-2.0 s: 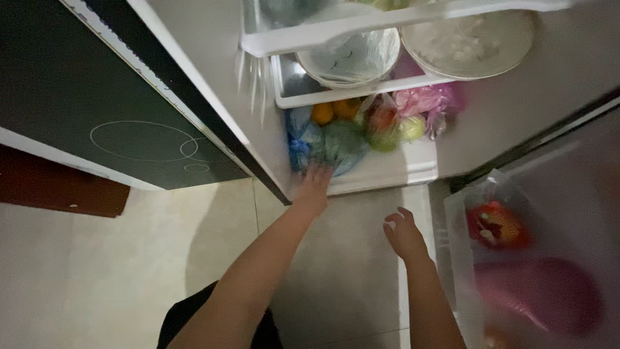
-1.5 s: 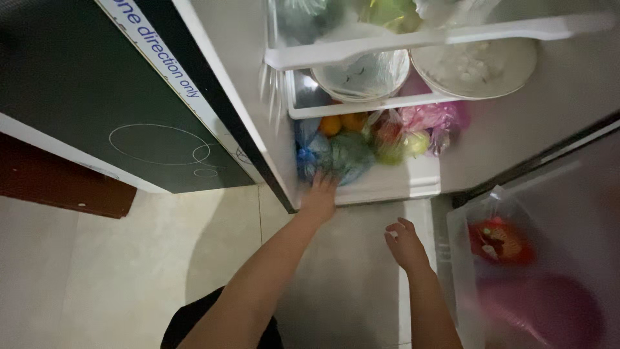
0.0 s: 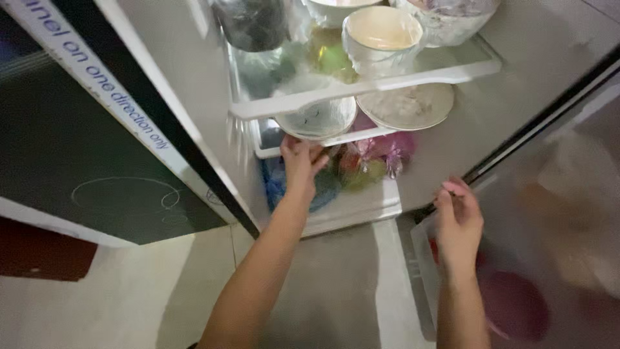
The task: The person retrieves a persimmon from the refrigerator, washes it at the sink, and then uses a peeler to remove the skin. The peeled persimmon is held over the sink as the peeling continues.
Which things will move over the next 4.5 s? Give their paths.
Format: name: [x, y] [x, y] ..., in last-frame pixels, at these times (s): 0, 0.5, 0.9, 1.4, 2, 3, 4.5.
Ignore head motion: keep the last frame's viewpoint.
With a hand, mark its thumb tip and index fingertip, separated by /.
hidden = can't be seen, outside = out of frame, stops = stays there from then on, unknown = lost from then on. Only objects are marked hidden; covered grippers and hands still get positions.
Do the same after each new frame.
blue plastic bag of leafy greens: [295, 184] [295, 184] [295, 184] [295, 184] [308, 152] [314, 162] [349, 148]
white bowl covered in plastic wrap: [316, 109] [304, 75] [322, 79] [310, 58] stops
left hand: [306, 137]/[292, 135] [308, 115]/[285, 102] [323, 120]/[300, 105] [308, 131]/[301, 126] [318, 178]/[317, 145] [304, 156]/[311, 145] [302, 113]/[309, 114]
right hand: [443, 194]/[443, 186] [421, 188]/[423, 179] [415, 194]/[417, 185] [402, 177]/[405, 168] [402, 175]/[404, 168] [381, 234]/[385, 233] [419, 155]/[379, 151]

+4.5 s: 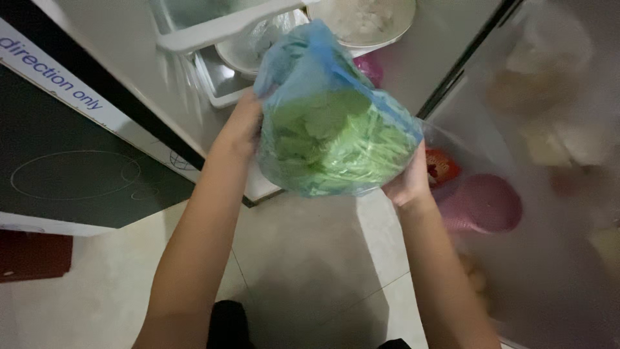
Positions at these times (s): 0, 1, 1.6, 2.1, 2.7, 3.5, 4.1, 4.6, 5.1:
blue plastic bag of leafy greens: [334, 126] [321, 124] [312, 196] [331, 215] [325, 221] [318, 213] [323, 210] [307, 235] [307, 235]
yellow-orange persimmon: [296, 89] [296, 89] [296, 89] [296, 89] [276, 113] [277, 134] [257, 161] [273, 167] [275, 173]
orange persimmon: [284, 99] [284, 99] [284, 99] [272, 142] [276, 152] [280, 166] [270, 176] [305, 185] [363, 179]
left hand: [280, 86]/[290, 84] [278, 91]/[288, 88] [264, 168]/[266, 161] [285, 155]/[264, 128] [290, 144]/[280, 112] [304, 150]/[285, 124] [281, 138]/[297, 143] [297, 141]/[320, 147] [291, 138]/[336, 159]
right hand: [420, 125]/[375, 121] [421, 135]/[372, 128] [353, 198]/[354, 193] [351, 225]/[362, 212] [343, 235]/[357, 220] [357, 237]/[357, 214] [354, 250]/[350, 229] [303, 205]/[327, 157] [397, 171]/[354, 165]

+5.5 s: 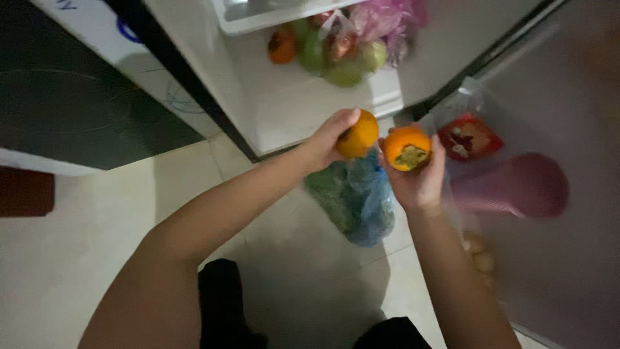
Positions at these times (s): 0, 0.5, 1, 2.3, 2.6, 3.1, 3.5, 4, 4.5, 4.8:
blue plastic bag of leafy greens: [353, 199] [353, 199] [353, 199] [353, 199] [353, 199] [353, 199] [357, 180] [367, 163] [336, 47] [336, 47]
deep orange persimmon: [282, 46] [282, 46] [282, 46] [349, 45] [389, 19] [310, 168] [327, 197] [343, 185] [370, 56] [353, 138]
yellow-orange persimmon: [357, 134] [366, 123] [370, 125] [371, 158] [395, 162] [392, 181] [389, 195] [397, 193] [353, 91] [360, 104]
orange persimmon: [407, 148] [423, 159] [403, 148] [400, 178] [426, 174] [411, 184] [406, 198] [421, 196] [380, 99] [377, 109]
left hand: [356, 107]/[373, 122] [358, 116]/[369, 116] [357, 118]/[362, 114] [309, 90]/[321, 89] [330, 100]/[359, 116] [317, 165]/[307, 164] [329, 196]/[305, 169] [348, 192]/[341, 185] [341, 147]/[317, 99] [344, 164]/[349, 155]
right hand: [440, 137]/[406, 129] [453, 150]/[420, 142] [431, 133]/[387, 132] [425, 167]/[382, 169] [453, 159]/[409, 165] [421, 164]/[400, 174] [416, 179]/[396, 188] [433, 179]/[401, 186] [406, 91]/[362, 81] [404, 106]/[381, 100]

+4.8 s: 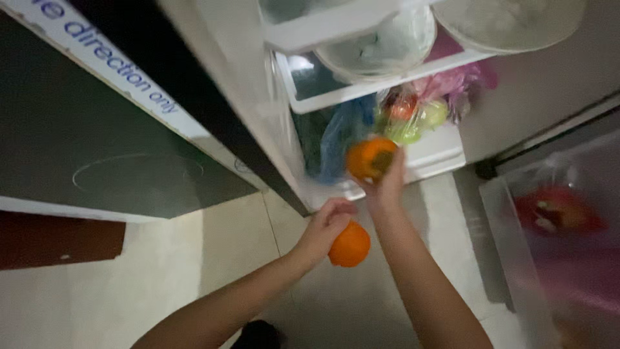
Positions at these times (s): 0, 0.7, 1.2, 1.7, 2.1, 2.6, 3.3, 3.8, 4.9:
deep orange persimmon: [349, 244] [333, 228] [365, 276] outside outside outside hidden hidden hidden
yellow-orange persimmon: [356, 160] [249, 143] hidden hidden hidden hidden hidden hidden hidden
orange persimmon: [375, 159] [277, 138] hidden hidden hidden hidden hidden hidden hidden
refrigerator door: [560, 233] [560, 233] [572, 307] [377, 295] [344, 308] hidden hidden hidden hidden
left hand: [347, 216]/[352, 203] [325, 199]/[330, 193] [347, 247]/[360, 252] [362, 314]/[373, 332] outside outside unknown
right hand: [402, 150]/[379, 142] [354, 229]/[350, 206] outside outside outside outside unknown

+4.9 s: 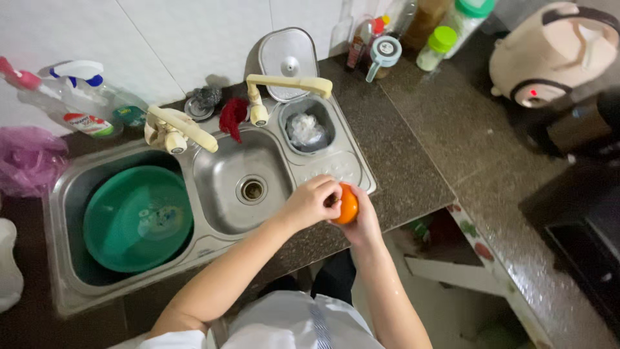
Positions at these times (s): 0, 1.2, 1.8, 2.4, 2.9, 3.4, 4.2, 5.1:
deep orange persimmon: [343, 204] [324, 145] [292, 156] [300, 152] [296, 160] [289, 165] [281, 165] [286, 156]
left hand: [337, 203]/[333, 194] [327, 157]/[319, 134] [283, 166]/[277, 150] [282, 147]/[283, 131] [290, 166]/[285, 152] [283, 171]/[276, 166] [275, 174]/[265, 175] [267, 158]/[271, 151]
right hand: [356, 186]/[341, 184] [329, 124]/[309, 135] [297, 135]/[277, 139] [307, 133]/[284, 139] [303, 137]/[285, 147] [292, 144]/[276, 153] [294, 145]/[272, 145] [282, 153]/[287, 139]

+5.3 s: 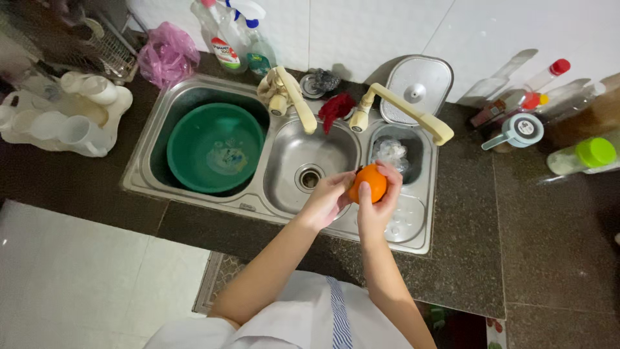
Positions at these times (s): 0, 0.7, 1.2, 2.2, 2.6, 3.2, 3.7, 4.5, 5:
deep orange persimmon: [368, 184] [348, 178] [347, 192] [419, 219] [408, 216] [443, 213] [442, 230] [414, 217] [407, 210]
left hand: [347, 174]/[359, 173] [335, 167]/[338, 166] [327, 163]/[335, 154] [413, 214]/[419, 203] [401, 207]/[400, 201] [401, 184]/[398, 178] [420, 176]/[427, 169] [409, 208]/[408, 202] [396, 202]/[395, 196]
right hand: [363, 182]/[378, 169] [335, 179]/[354, 163] [369, 191]/[356, 171] [445, 223]/[433, 203] [433, 217]/[422, 198] [466, 211]/[463, 203] [490, 246]/[455, 209] [436, 222]/[419, 198] [408, 215]/[417, 194]

